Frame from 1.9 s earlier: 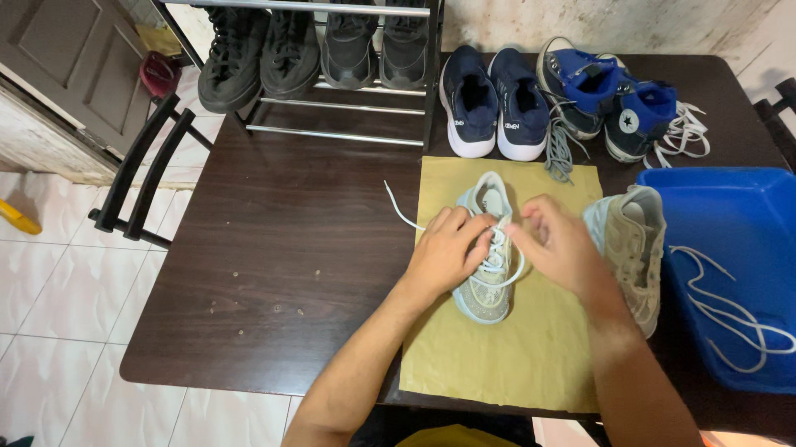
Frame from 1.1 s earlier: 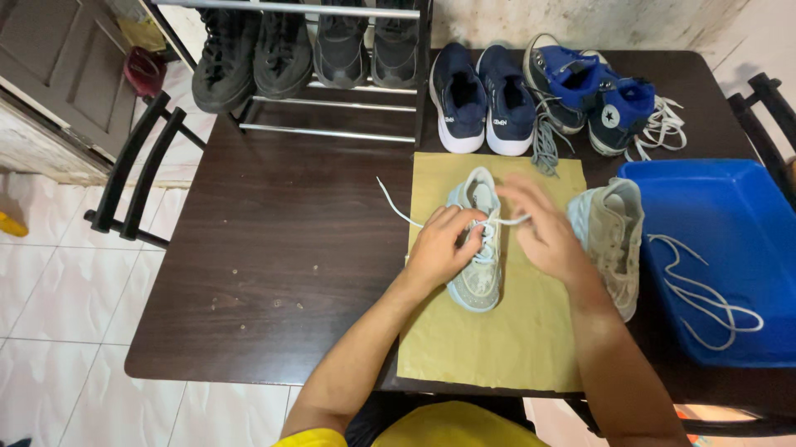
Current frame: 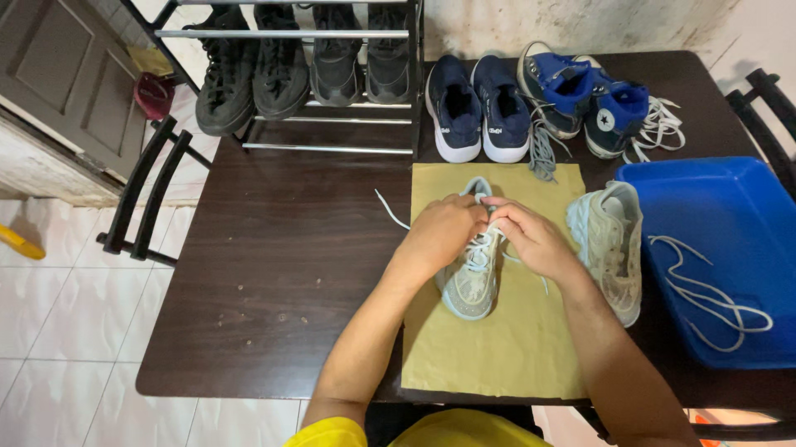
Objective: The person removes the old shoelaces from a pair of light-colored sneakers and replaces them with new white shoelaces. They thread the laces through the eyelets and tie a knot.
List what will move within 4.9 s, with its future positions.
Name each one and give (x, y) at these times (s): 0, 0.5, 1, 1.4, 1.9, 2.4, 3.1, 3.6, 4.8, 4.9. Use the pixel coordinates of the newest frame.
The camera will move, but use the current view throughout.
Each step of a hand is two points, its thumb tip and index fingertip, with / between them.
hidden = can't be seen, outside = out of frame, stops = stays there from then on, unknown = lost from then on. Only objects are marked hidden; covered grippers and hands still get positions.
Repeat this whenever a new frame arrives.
white shoelace: (481, 245) (475, 234) (482, 242) (472, 234) (484, 243) (461, 230) (477, 242) (474, 239) (482, 237) (482, 236)
left hand: (483, 229)/(486, 223) (438, 232)/(447, 227) (487, 234)/(480, 222) (438, 218)/(436, 213) (490, 228)/(485, 219) (388, 197)/(381, 191) (463, 222)/(467, 217) stops
right hand: (499, 222)/(491, 222) (500, 219)/(495, 219) (504, 222)/(496, 222) (504, 220)/(496, 220) (503, 222)/(495, 223) (509, 224)/(502, 222) (501, 226)/(506, 223) (483, 236)/(483, 230) (535, 205)/(516, 200) (528, 205)/(523, 196)

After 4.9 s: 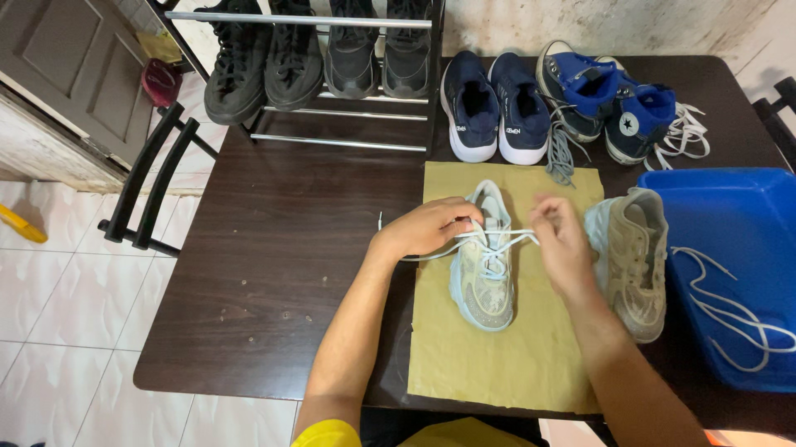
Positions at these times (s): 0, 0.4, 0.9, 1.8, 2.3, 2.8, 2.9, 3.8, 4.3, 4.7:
white shoelace: (493, 243) (485, 245) (494, 241) (496, 244) (495, 254) (497, 260) stops
left hand: (474, 227)/(480, 224) (475, 228)/(481, 226) (473, 228)/(478, 225) (473, 226)/(476, 225) (498, 249)/(501, 236) (498, 265)/(491, 255) (484, 275)/(478, 267) (494, 287)/(474, 280) (501, 276)/(477, 257) (493, 281)/(483, 275)
right hand: (542, 213)/(537, 203) (495, 241)/(495, 235) (569, 208)/(559, 196) (581, 202)/(578, 195) (526, 230)/(516, 210) (515, 229)/(509, 235) (513, 227)/(507, 234) (511, 228)/(503, 232) (519, 221)/(504, 230) (533, 218)/(509, 224)

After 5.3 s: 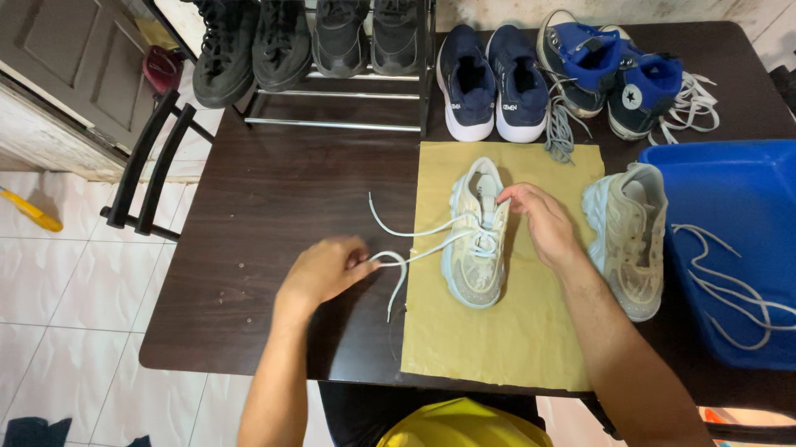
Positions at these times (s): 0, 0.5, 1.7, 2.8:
white shoelace: (455, 236) (481, 232) (480, 228) (485, 226)
left hand: (373, 266)/(357, 261) (462, 205)/(483, 194) (468, 198)/(472, 196) (468, 196)/(474, 194)
right hand: (522, 190)/(501, 198) (507, 211)/(508, 208) (514, 241)/(520, 248) (548, 188)/(539, 192)

